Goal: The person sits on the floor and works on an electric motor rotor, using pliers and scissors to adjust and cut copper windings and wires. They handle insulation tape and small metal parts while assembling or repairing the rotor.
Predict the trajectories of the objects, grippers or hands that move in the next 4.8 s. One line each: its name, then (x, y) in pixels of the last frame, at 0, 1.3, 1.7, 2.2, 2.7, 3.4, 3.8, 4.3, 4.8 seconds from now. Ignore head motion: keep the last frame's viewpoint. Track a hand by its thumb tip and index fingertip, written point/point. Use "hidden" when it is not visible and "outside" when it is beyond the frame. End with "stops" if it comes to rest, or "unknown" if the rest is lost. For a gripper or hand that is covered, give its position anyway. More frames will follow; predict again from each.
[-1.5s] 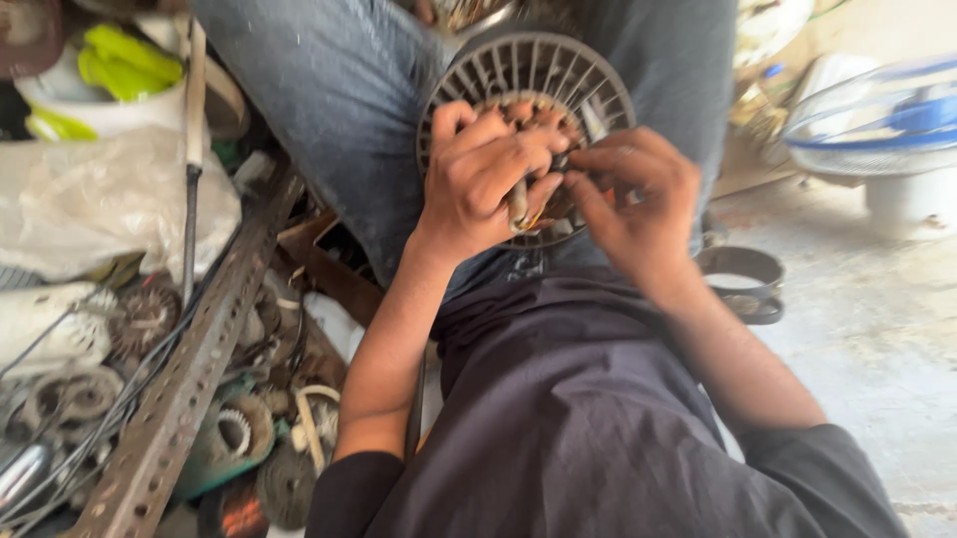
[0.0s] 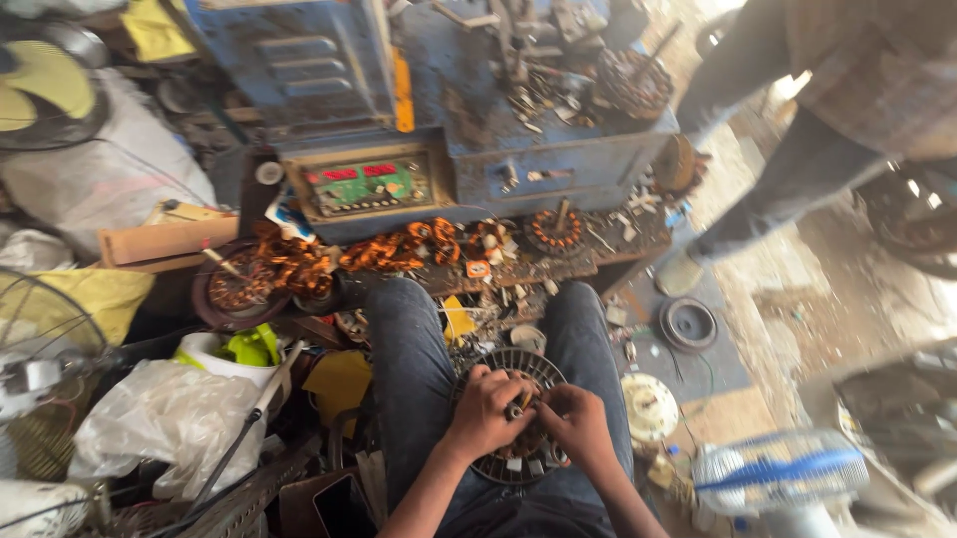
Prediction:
motor stator with dull brown windings and shaft: (519, 411) (534, 399) (538, 407) (539, 411) (541, 410) (550, 427) (536, 413) (546, 426) (537, 418)
motor stator with bright orange coils and shaft: (556, 229) (556, 229) (556, 229) (556, 229) (556, 229) (594, 226) (574, 247) (479, 103) (428, 95)
left hand: (534, 412)/(531, 393) (536, 400)/(530, 376) (544, 411)/(536, 388) (541, 401)/(533, 389) (546, 409)/(538, 388) (576, 449)/(566, 410) (566, 447)/(553, 405) (567, 444)/(557, 410) (554, 422)/(552, 402)
right hand: (543, 407)/(545, 404) (560, 378)/(567, 371) (564, 384)/(569, 376) (560, 382)/(560, 375) (567, 385)/(569, 376) (591, 206)/(598, 209) (574, 212)/(587, 221) (481, 62)/(487, 66) (435, 104)/(445, 91)

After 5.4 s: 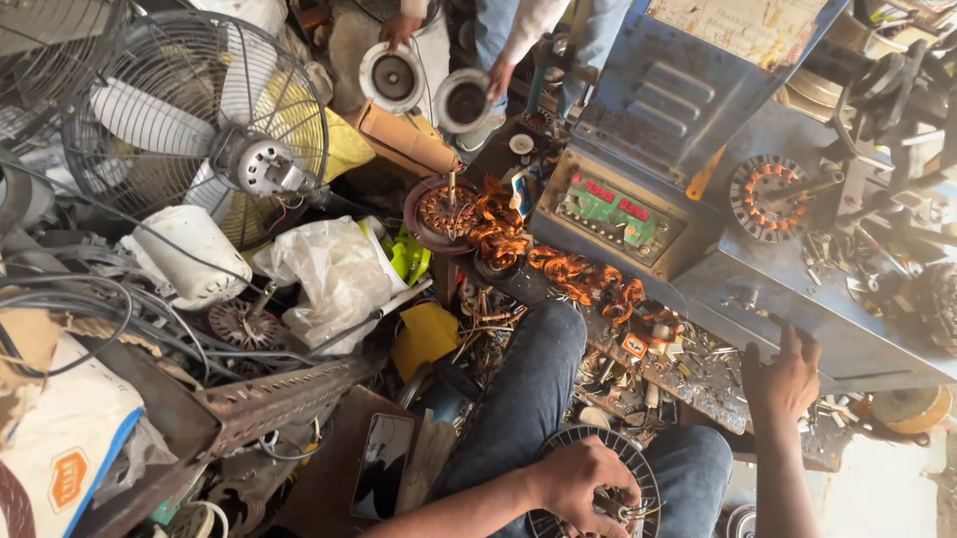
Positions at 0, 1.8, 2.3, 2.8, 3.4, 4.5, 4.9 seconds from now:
motor stator with dull brown windings and shaft: (610, 505) (595, 490) (594, 491) (586, 516) (693, 427) (719, 374) (710, 381)
left hand: outside/(625, 507) (642, 525)/(651, 478) (651, 519)/(653, 474) outside/(638, 515) (782, 405)/(768, 388) (740, 359)/(741, 324) (461, 222)/(459, 211)
right hand: (751, 348)/(776, 321) (807, 398)/(823, 392) unknown

